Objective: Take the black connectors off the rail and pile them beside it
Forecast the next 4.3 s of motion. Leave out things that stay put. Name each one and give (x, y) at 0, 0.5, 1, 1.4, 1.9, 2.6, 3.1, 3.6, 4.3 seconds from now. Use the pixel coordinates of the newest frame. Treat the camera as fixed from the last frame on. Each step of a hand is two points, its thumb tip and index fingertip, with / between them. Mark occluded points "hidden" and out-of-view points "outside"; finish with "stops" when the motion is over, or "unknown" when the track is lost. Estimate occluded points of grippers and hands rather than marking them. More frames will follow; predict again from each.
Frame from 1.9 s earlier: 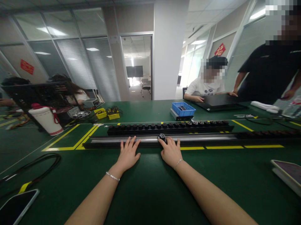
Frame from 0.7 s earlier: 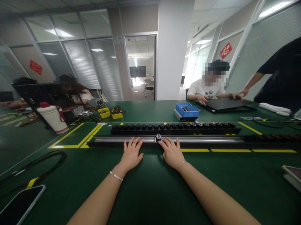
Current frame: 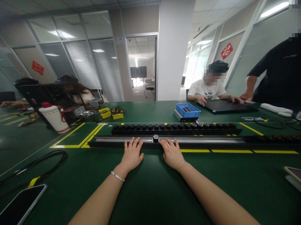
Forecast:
black connector: (156, 138) (154, 138) (154, 138) (154, 138) (151, 139) (146, 138) (142, 139) (140, 138) (132, 138)
left hand: (141, 153)/(144, 141) (156, 156)/(159, 145) (161, 156)/(164, 144) (161, 155)/(163, 143) (159, 154)/(160, 142) (154, 152)/(155, 141) (151, 151)/(149, 140) (148, 150)/(148, 140) (147, 145)/(141, 140)

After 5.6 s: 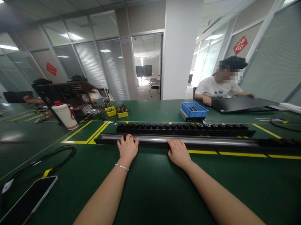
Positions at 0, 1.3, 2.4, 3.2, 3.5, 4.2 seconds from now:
black connector: (126, 136) (114, 136) (102, 136) (98, 135) (98, 135) (94, 135)
left hand: (138, 139)/(134, 138) (123, 137)/(123, 135) (114, 136)/(114, 135) (108, 136)/(107, 136) (108, 135)/(107, 136) (105, 135)/(104, 136)

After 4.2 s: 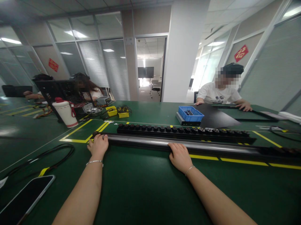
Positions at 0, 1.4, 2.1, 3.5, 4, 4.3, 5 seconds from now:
black connector: (95, 135) (84, 141) stops
left hand: (106, 135)/(105, 136) (101, 135)/(97, 134) (137, 143)/(138, 143) stops
right hand: (173, 152)/(168, 146) (172, 152)/(168, 146) (206, 143)/(202, 140) unknown

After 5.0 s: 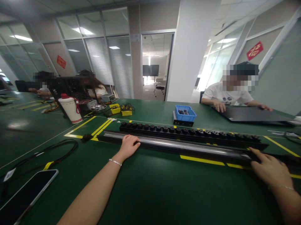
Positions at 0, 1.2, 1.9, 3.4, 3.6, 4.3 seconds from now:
black connector: (254, 156) (227, 151) (218, 150) (205, 148) (205, 148) (202, 147)
left hand: (139, 143)/(139, 143) (140, 142)/(140, 144) (149, 150)/(153, 141) stops
right hand: (255, 158)/(252, 149) (226, 150)/(226, 145) (216, 148)/(217, 144) (205, 148)/(205, 141) (204, 148)/(205, 141) (200, 148)/(200, 141)

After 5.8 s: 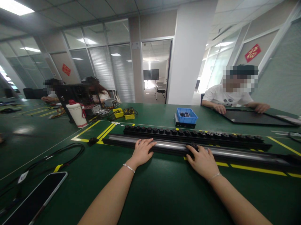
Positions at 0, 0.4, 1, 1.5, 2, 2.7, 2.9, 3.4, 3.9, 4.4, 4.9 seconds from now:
black connector: (192, 148) (187, 147) (182, 146) (179, 145) (178, 145) (174, 145) (171, 144) (166, 143) (165, 142) stops
left hand: (151, 153)/(156, 144) (151, 153)/(156, 144) (152, 153)/(156, 144) (152, 153)/(157, 143) (152, 153)/(157, 143) (152, 152)/(157, 144) (152, 153)/(157, 144) (152, 153)/(156, 143) (159, 156)/(167, 144) stops
right hand: (188, 154)/(188, 146) (187, 157)/(183, 146) (183, 158)/(179, 147) (179, 156)/(176, 146) (178, 156)/(175, 146) (173, 156)/(171, 145) (172, 157)/(168, 146) stops

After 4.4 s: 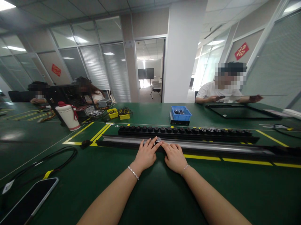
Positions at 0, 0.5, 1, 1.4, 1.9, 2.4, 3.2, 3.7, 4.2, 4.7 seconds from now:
black connector: (158, 141) (157, 140) (154, 141) (152, 141) (149, 140) (141, 139) (139, 139) (131, 139) (130, 139) (124, 139)
left hand: (154, 154)/(162, 143) (153, 153)/(161, 144) (152, 151)/(157, 144) (153, 153)/(159, 144) (151, 150)/(155, 143) (145, 149)/(146, 142) (149, 150)/(151, 143) (147, 144)/(145, 143) (145, 142)/(142, 142) (141, 141)/(136, 141)

